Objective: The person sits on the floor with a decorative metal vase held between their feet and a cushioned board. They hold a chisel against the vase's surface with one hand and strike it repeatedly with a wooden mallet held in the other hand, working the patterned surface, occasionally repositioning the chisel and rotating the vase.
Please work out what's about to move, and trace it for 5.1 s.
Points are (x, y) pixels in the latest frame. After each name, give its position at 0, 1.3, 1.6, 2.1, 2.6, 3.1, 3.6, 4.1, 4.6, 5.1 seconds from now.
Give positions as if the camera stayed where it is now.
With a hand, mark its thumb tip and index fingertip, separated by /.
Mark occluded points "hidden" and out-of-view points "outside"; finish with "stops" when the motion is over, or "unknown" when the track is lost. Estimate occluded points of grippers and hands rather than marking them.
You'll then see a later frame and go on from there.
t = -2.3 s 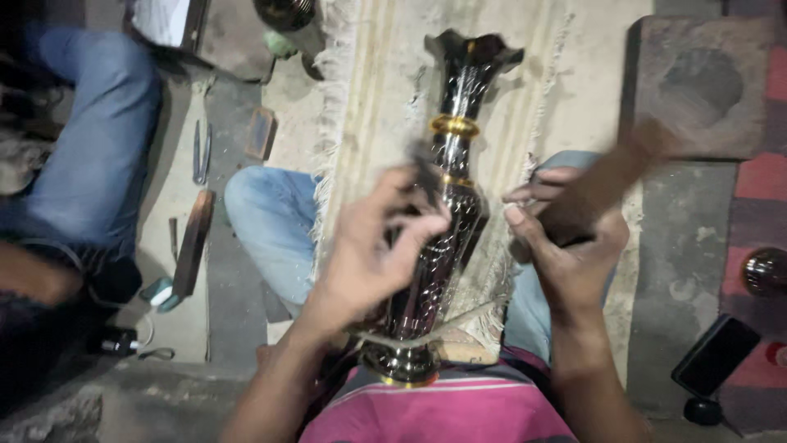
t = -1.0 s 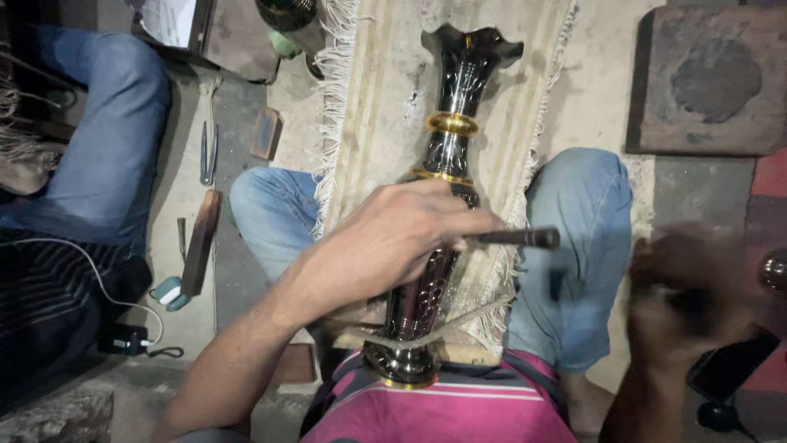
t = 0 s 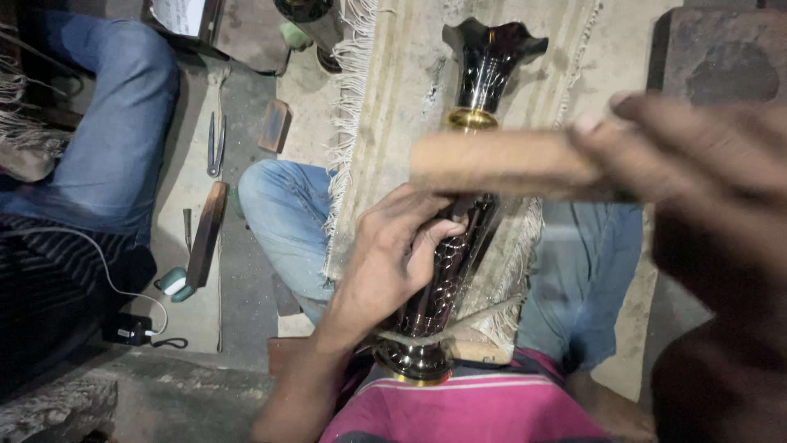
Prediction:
metal chisel: (455, 212) (465, 213) (509, 224) (475, 202) (353, 158) (362, 137) (377, 91) (416, 226) (410, 233) (412, 237)
wooden mallet stick: (541, 165) (722, 181) (693, 240) (703, 289) (549, 176) (532, 181) (530, 159) (620, 231) (464, 171) (456, 176)
left hand: (451, 222)/(454, 195) (452, 232)/(459, 202) (458, 241)/(498, 216) (451, 220)/(477, 198) (390, 177)/(382, 158) (396, 154)/(379, 132) (408, 108)/(395, 83) (432, 255)/(420, 220) (434, 248)/(414, 237) (431, 249)/(416, 244)
right hand: (632, 197)/(600, 132) (629, 229)/(663, 179) (648, 229)/(713, 187) (613, 263)/(704, 251) (504, 231)/(531, 202) (492, 239)/(530, 205) (478, 238)/(514, 179) (508, 238)/(544, 212) (550, 212)/(531, 127) (570, 203)/(503, 111)

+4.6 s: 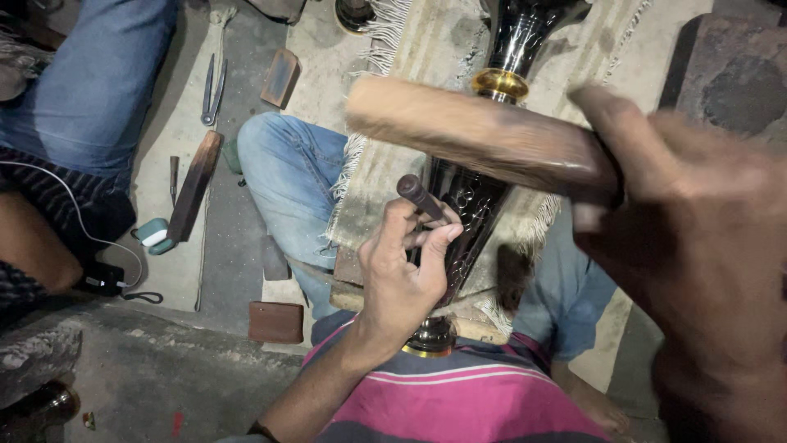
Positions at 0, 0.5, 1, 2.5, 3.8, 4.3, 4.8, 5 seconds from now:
metal chisel: (428, 204) (429, 209) (466, 214) (458, 202) (424, 219) (435, 221) (446, 222) (457, 214)
wooden mallet stick: (504, 141) (491, 148) (582, 147) (636, 233) (503, 162) (510, 188) (536, 161) (569, 145)
left hand: (451, 223)/(432, 209) (447, 223)/(432, 217) (464, 229)/(464, 196) (456, 224)/(463, 186) (443, 231)/(435, 226) (448, 238)/(431, 240) (448, 233)/(440, 223) (455, 237)/(450, 217)
right hand: (585, 195)/(590, 100) (605, 188)/(556, 83) (656, 202)/(647, 154) (597, 256)/(639, 244) (607, 190)/(575, 116) (633, 208)/(604, 137) (604, 206)/(592, 101) (662, 209)/(653, 135)

